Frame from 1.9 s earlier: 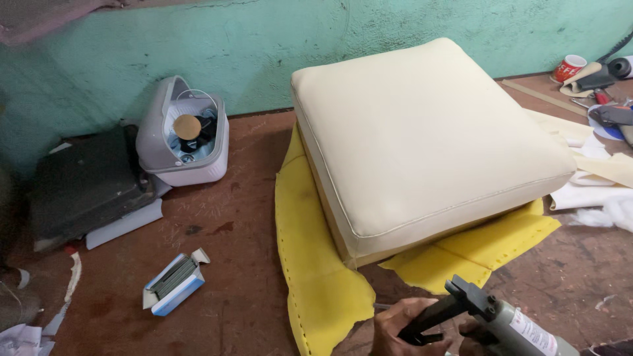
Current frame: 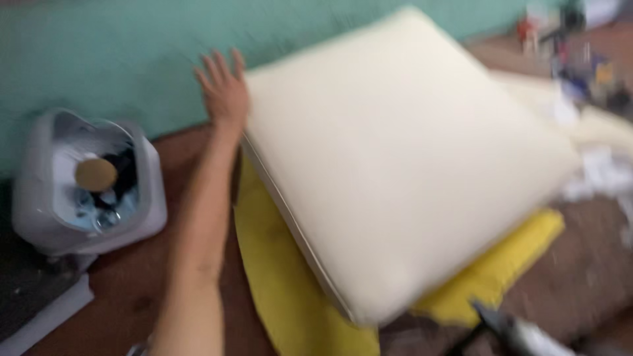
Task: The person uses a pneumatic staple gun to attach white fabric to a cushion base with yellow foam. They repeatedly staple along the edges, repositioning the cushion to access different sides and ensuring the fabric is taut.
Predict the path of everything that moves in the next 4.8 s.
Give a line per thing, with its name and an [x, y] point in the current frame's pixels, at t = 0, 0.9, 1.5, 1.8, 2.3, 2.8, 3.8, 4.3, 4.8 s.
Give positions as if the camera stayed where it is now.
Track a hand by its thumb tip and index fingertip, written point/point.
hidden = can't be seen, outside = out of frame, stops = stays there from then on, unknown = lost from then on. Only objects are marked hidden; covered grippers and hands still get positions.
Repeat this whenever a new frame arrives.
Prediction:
pneumatic staple gun: [524, 338] [388, 318] [385, 302] [380, 304] [378, 313] [367, 314] [355, 326] [350, 337] [350, 334]
cream upholstered cushion: [401, 163] [356, 174] [359, 188] [362, 185] [356, 181] [352, 184] [348, 197] [352, 204] [352, 205]
left hand: [242, 71]/[237, 33] [341, 272]/[341, 229] [332, 266]/[331, 224] [321, 271]/[325, 226] [311, 259]/[324, 221] [316, 265]/[325, 222] [300, 276]/[334, 233] [308, 299]/[347, 230] [308, 292]/[349, 232]
right hand: [494, 342]/[487, 320] [384, 332]/[396, 301] [378, 314]/[396, 285] [374, 316]/[392, 285] [371, 328]/[391, 292] [361, 329]/[380, 291] [350, 341]/[369, 301] [347, 354]/[364, 311] [345, 351]/[365, 308]

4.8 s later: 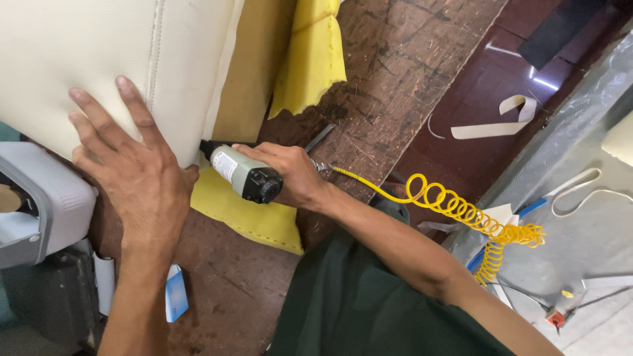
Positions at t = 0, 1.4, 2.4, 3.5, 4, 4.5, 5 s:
pneumatic staple gun: [241, 172] [240, 183] [245, 185] [245, 184] [243, 193] [242, 191] [266, 153]
cream upholstered cushion: [119, 54] [115, 62] [116, 60] [126, 72] [120, 75] [118, 72] [114, 53]
yellow coiled air hose: [460, 208] [454, 207] [452, 211] [447, 207] [447, 210] [447, 211] [458, 219]
left hand: [197, 162]/[115, 92] [198, 170]/[119, 93] [191, 174]/[132, 87] [191, 179]/[128, 98] [192, 177]/[127, 98] [190, 171]/[131, 93] [210, 153]/[130, 91]
right hand: [253, 186]/[236, 144] [249, 196]/[231, 157] [256, 194]/[238, 157] [255, 191]/[237, 152] [252, 203]/[232, 163] [255, 197]/[234, 160] [271, 164]/[259, 126]

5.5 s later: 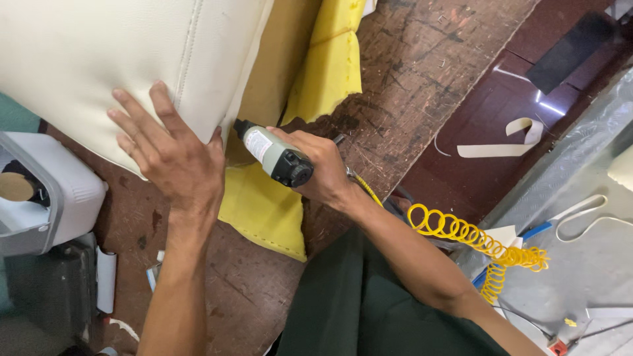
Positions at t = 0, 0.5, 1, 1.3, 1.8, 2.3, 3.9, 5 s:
pneumatic staple gun: [273, 154] [263, 167] [260, 165] [260, 165] [261, 168] [340, 174] outside outside
cream upholstered cushion: [148, 54] [146, 53] [146, 58] [146, 64] [147, 69] outside stops
yellow coiled air hose: [465, 232] [467, 229] [456, 223] [455, 221] [448, 218] [464, 228] [493, 246] outside
metal staple strip: [339, 139] [339, 139] [339, 139] [339, 139] [339, 139] [339, 139] [339, 139] [355, 147]
left hand: [221, 129]/[155, 84] [206, 140]/[154, 92] [200, 147]/[156, 95] [202, 148]/[157, 98] [198, 149]/[156, 98] [219, 144]/[175, 124] [308, 155]/[313, 157] [363, 156]/[352, 153]
right hand: [280, 164]/[269, 125] [269, 180]/[259, 139] [265, 174]/[254, 135] [266, 176]/[254, 135] [265, 176]/[254, 137] [345, 181]/[330, 152] outside outside

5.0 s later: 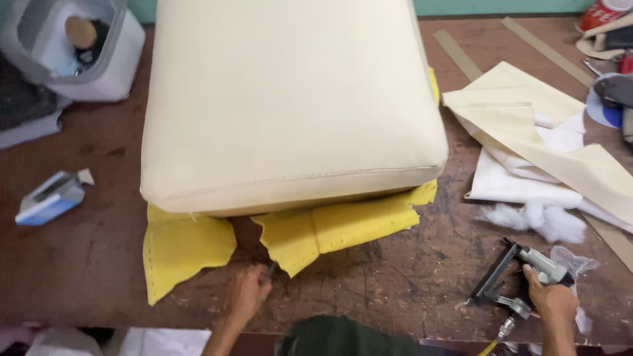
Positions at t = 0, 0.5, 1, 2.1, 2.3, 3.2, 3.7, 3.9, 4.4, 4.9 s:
cream upholstered cushion: [292, 94] [292, 94] [292, 94] [263, 118] [263, 107] [344, 77] [319, 103] [317, 100] [325, 84] [311, 82]
yellow coiled air hose: [489, 348] hidden hidden [472, 355] stops
left hand: [267, 281]/[265, 269] [150, 260]/[152, 257] [177, 220]/[163, 201] [132, 98]/[143, 89] [132, 44]/[139, 46] [355, 182]/[371, 129] [376, 173]/[377, 167] [372, 175]/[371, 169] [374, 180]/[372, 171] [383, 173]/[376, 170]

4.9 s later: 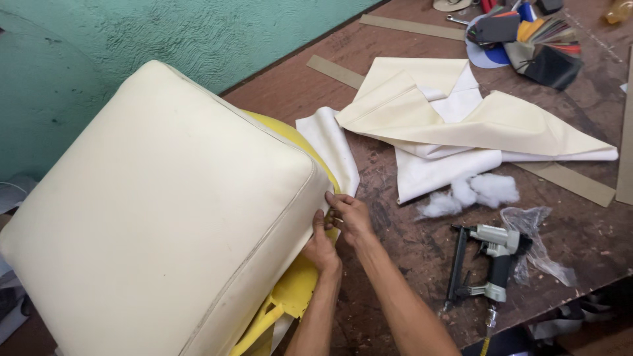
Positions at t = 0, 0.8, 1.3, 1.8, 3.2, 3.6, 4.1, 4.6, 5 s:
pneumatic staple gun: [493, 257] [486, 253] [486, 253] [493, 263] [345, 245] stops
cream upholstered cushion: [158, 213] [171, 199] [163, 198] [175, 203] [205, 185] [200, 193] [213, 183] [194, 197] [203, 192]
yellow coiled air hose: [486, 346] [486, 346] [486, 346] outside [413, 282] [409, 273] [406, 260] stops
left hand: [319, 210]/[314, 209] [304, 207]/[302, 203] [293, 200]/[301, 191] [300, 196]/[300, 196] [283, 248]/[296, 250] [289, 246]/[301, 256] [305, 232]/[309, 231] [308, 236]/[310, 232] [310, 231]/[312, 230]
right hand: [327, 189]/[329, 196] [476, 253]/[507, 249] [473, 252]/[504, 246] [473, 264]/[478, 257] [348, 254]/[343, 226] [342, 250]/[340, 224] [342, 242]/[341, 217] [341, 252]/[339, 223] [342, 251]/[339, 222]

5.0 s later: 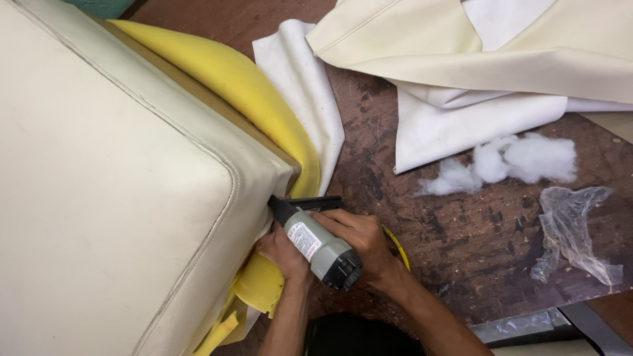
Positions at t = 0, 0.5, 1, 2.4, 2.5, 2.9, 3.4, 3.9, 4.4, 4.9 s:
pneumatic staple gun: [315, 244] [316, 238] [305, 247] [293, 245] [297, 249] [291, 261] [286, 255] [321, 271] [354, 244] [318, 248]
cream upholstered cushion: [119, 188] [103, 192] [91, 211] [90, 248] [89, 254] [91, 252] [99, 245] [88, 283] [88, 283] [96, 271]
yellow fabric sheet: [304, 168] [304, 168] [304, 168] [304, 168] [304, 168] [304, 168] [304, 168] [304, 168] [269, 263] [249, 284]
yellow coiled air hose: [400, 249] [395, 246] [394, 259] [372, 264] [374, 267] hidden hidden hidden [401, 334] [390, 331]
left hand: [284, 206]/[288, 202] [278, 200]/[281, 195] [267, 210]/[270, 200] [262, 215]/[263, 202] [256, 224]/[255, 209] [254, 228]/[252, 217] [255, 225]/[255, 211] [289, 318]/[276, 306] [288, 280]/[262, 263] [257, 231]/[255, 224]
right hand: [316, 246]/[312, 210] [318, 244]/[315, 209] [311, 253]/[304, 221] [301, 256]/[292, 227] [301, 259]/[293, 232] [299, 271]/[289, 247] [293, 265]/[282, 240] [322, 282]/[319, 262] [348, 262]/[343, 248] [321, 265]/[321, 257]

